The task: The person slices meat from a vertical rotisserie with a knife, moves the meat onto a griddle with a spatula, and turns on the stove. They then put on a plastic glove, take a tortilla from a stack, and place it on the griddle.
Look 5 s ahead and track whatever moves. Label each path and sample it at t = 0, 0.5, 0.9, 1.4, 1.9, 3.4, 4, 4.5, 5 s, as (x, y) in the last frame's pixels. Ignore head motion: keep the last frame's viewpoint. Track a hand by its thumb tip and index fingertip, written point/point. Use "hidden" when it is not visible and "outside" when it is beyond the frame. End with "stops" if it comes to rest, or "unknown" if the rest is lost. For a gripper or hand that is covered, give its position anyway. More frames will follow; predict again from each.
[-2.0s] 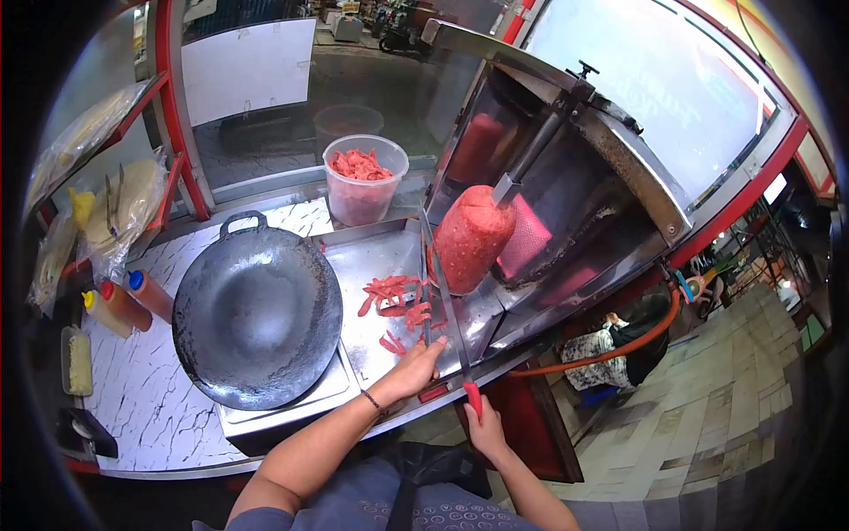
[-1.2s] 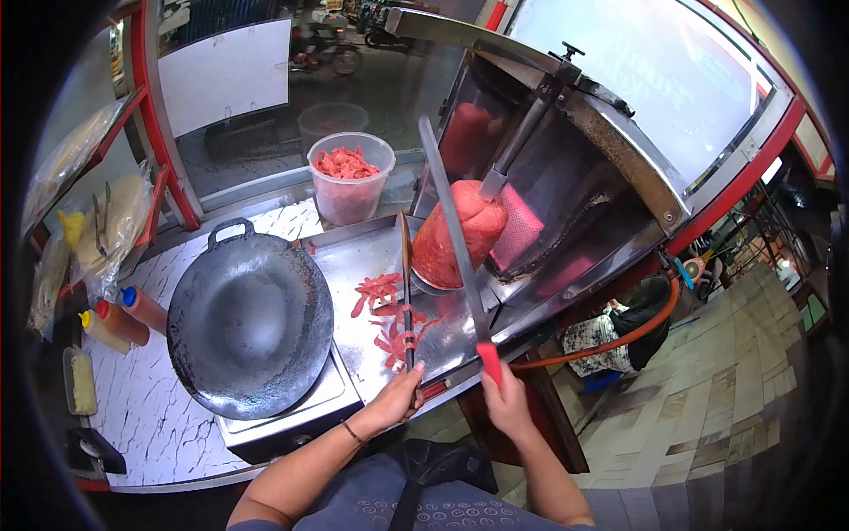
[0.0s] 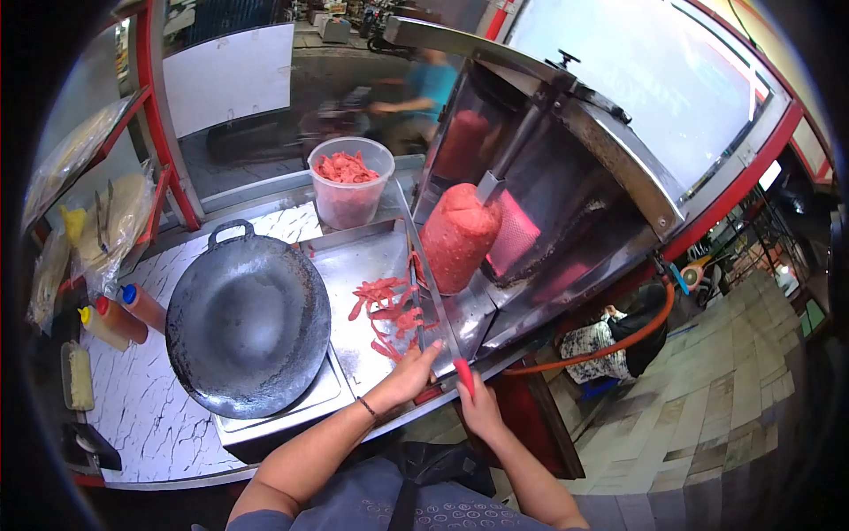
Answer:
long knife with red handle: (435, 295) (463, 321) (441, 213) (439, 298) (429, 284) (436, 246) (436, 303) (485, 349) (450, 309)
left hand: (437, 339)/(431, 366) (415, 336)/(420, 366) (438, 369)/(432, 388) (434, 351)/(429, 381) (428, 324)/(433, 351) (439, 356)/(437, 383) (431, 323)/(426, 357) (400, 318)/(406, 344) (409, 323)/(416, 349)
right hand: (460, 381)/(466, 377) (503, 414)/(508, 412) (450, 321)/(453, 321) (454, 389)/(458, 375) (459, 370)/(465, 366) (450, 353)/(455, 347) (465, 393)/(471, 385) (548, 427)/(555, 423) (500, 389)/(505, 384)

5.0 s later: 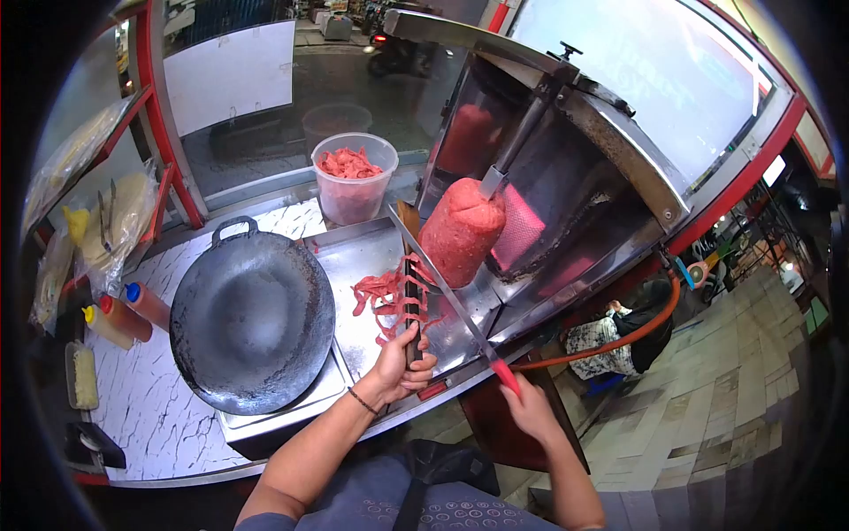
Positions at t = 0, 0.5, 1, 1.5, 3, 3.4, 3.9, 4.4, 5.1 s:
long knife with red handle: (455, 304) (516, 349) (518, 343) (468, 256) (447, 326) (455, 278) (443, 269) (426, 254) (499, 341)
left hand: (413, 318)/(421, 344) (408, 319)/(413, 345) (404, 329)/(407, 357) (433, 369)/(424, 392) (423, 319)/(428, 346) (419, 357)/(422, 383) (441, 358)/(435, 387) (437, 353)/(434, 369) (411, 332)/(412, 345)
right hand: (505, 384)/(510, 379) (582, 411)/(589, 407) (594, 410)/(606, 407) (510, 377)/(511, 374) (482, 408)/(484, 400) (490, 380)/(493, 375) (460, 366)/(463, 360) (456, 357)/(462, 353) (570, 412)/(578, 407)

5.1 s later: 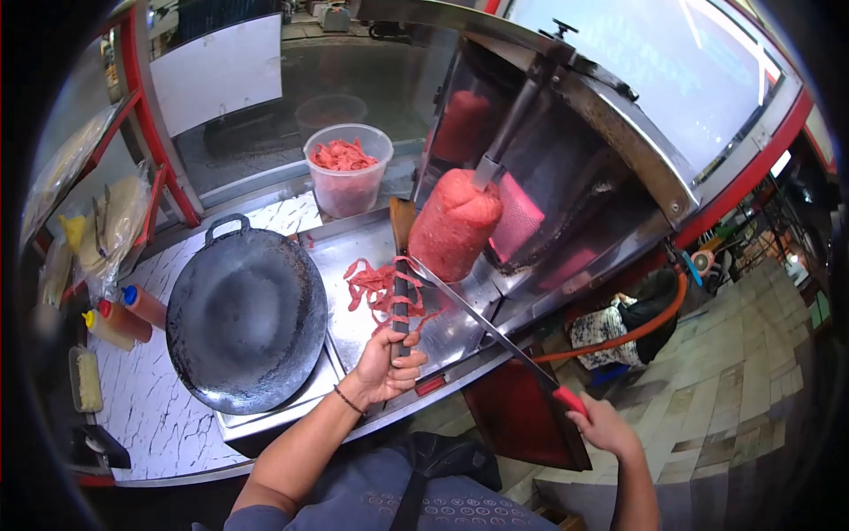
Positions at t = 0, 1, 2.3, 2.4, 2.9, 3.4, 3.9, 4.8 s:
long knife with red handle: (497, 336) (520, 337) (519, 340) (517, 337) (515, 338) (500, 334) (467, 266) (446, 243)
wooden spatula with dark handle: (401, 281) (371, 286) (348, 337) (351, 335) (348, 333) (338, 352) (391, 282) (407, 298)
pile of sliced red meat strips: (379, 291) (413, 303) (427, 335) (434, 344) (415, 347) (406, 352) (355, 341) (355, 341)
left hand: (404, 329)/(405, 343) (338, 341)/(329, 353) (304, 340)/(305, 319) (299, 339)/(305, 315) (288, 331)/(307, 312) (268, 397)/(259, 374) (382, 346)/(377, 355) (420, 370)/(410, 375)
right hand: (570, 411)/(578, 405) (603, 400)/(610, 395) (597, 408)/(601, 405) (600, 406)/(602, 401) (597, 404)/(596, 397) (584, 396)/(580, 390) (518, 392)/(513, 386) (457, 356)/(462, 352)

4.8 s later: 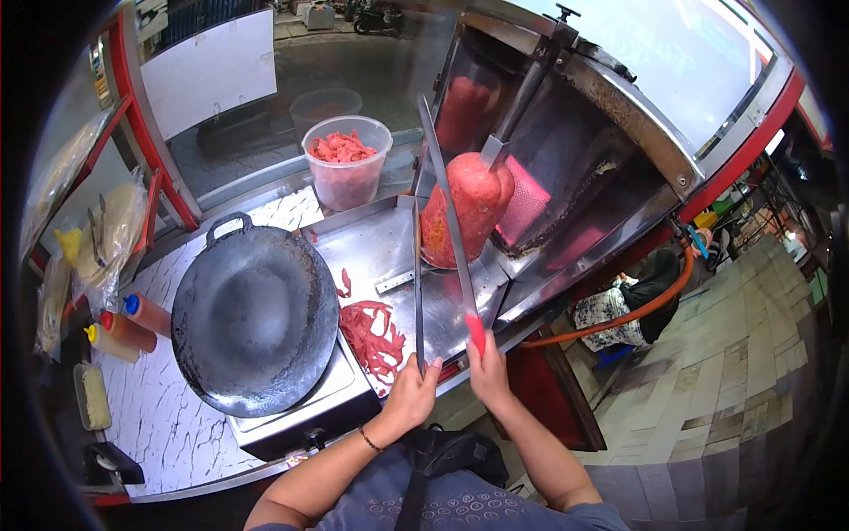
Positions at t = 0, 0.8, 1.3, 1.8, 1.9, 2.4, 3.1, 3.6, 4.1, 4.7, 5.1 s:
long knife with red handle: (454, 228) (432, 236) (457, 310) (444, 216) (432, 194) (442, 266) (532, 322) (540, 324) (541, 321) (468, 235) (457, 250)
wooden spatula with dark handle: (418, 285) (420, 273) (413, 261) (417, 275) (419, 276) (413, 258) (406, 272) (402, 273) (399, 280) (414, 284) (420, 275)
left hand: (437, 358)/(425, 364) (442, 330)/(431, 346) (422, 302)/(430, 324) (432, 341)/(428, 355) (434, 339)/(431, 350) (424, 311)/(428, 336) (402, 308)/(413, 335) (397, 316)/(403, 342) (394, 322)/(399, 347) (425, 358)/(422, 367) (436, 346)/(431, 355)
right hand: (472, 341)/(476, 337) (464, 337)/(470, 335) (496, 395)/(499, 387) (472, 319)/(477, 319) (462, 297)/(467, 300) (485, 353)/(491, 350) (624, 393)/(631, 387) (625, 387)/(636, 381) (632, 380)/(645, 375) (498, 347)/(501, 345) (468, 352)/(471, 337)

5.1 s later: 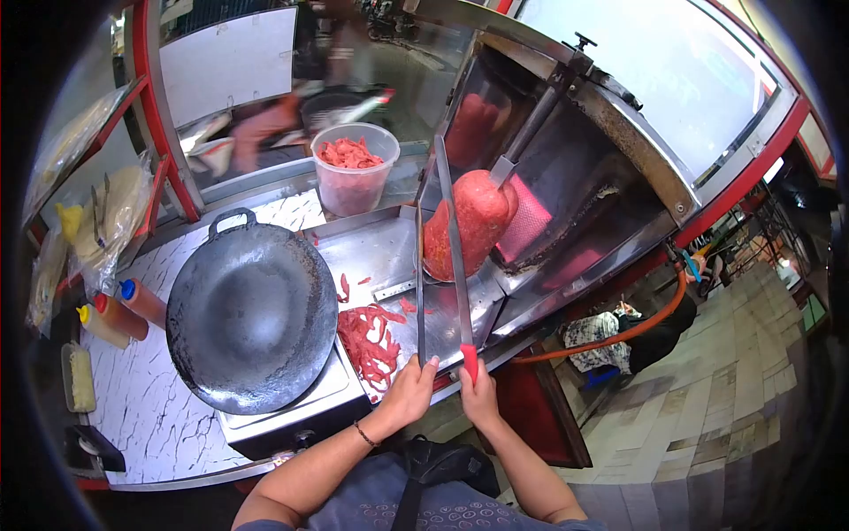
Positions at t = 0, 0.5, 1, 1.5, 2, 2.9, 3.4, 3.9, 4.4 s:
long knife with red handle: (458, 263) (439, 244) (454, 317) (452, 216) (444, 234) (495, 333) (514, 334) (524, 336) hidden
left hand: (432, 356)/(426, 365) (437, 339)/(430, 355) (420, 310)/(428, 335) (434, 354)/(429, 371) (439, 345)/(436, 359) (411, 315)/(419, 339) (406, 321)/(413, 346) (403, 329)/(407, 352) (407, 332)/(410, 356)
right hand: (462, 364)/(466, 349) (463, 348)/(465, 342) (494, 400)/(497, 392) (471, 325)/(474, 325) (459, 340)/(460, 335) (553, 404)/(559, 398) (592, 402)/(601, 397) (605, 402)/(614, 396) unknown

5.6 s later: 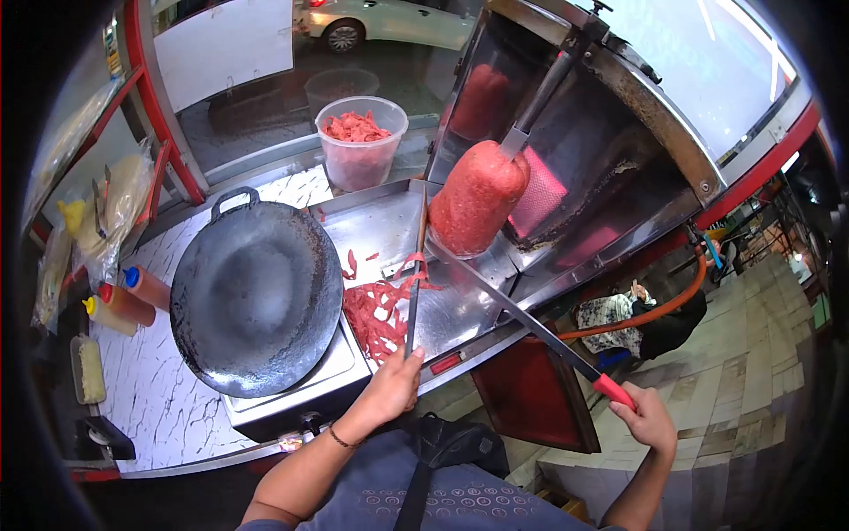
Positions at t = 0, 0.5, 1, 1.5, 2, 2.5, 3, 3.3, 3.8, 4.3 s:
long knife with red handle: (531, 323) (456, 201) (455, 233) (480, 312) (519, 317) (523, 317) (470, 243) (458, 250) (461, 275) (507, 315)
wooden spatula with dark handle: (417, 275) (429, 266) (431, 259) (423, 259) (418, 264) (414, 270) (427, 257) (428, 252) (423, 252) (420, 259)
left hand: (419, 345)/(416, 363) (444, 344)/(433, 352) (447, 328)/(440, 339) (430, 304)/(439, 329) (417, 305)/(425, 331) (413, 317)/(417, 342) (437, 329)/(426, 341) (439, 324)/(430, 334) (434, 306)/(434, 330) (419, 303)/(427, 327)
right hand: (612, 404)/(622, 402) (485, 314)/(490, 312) (477, 344)/(479, 332) (516, 396)/(521, 387) (588, 398)/(598, 392) (602, 400)/(615, 395) (505, 343)/(509, 341) (477, 348)/(480, 338) (495, 364)/(500, 360) (567, 400)/(575, 397)

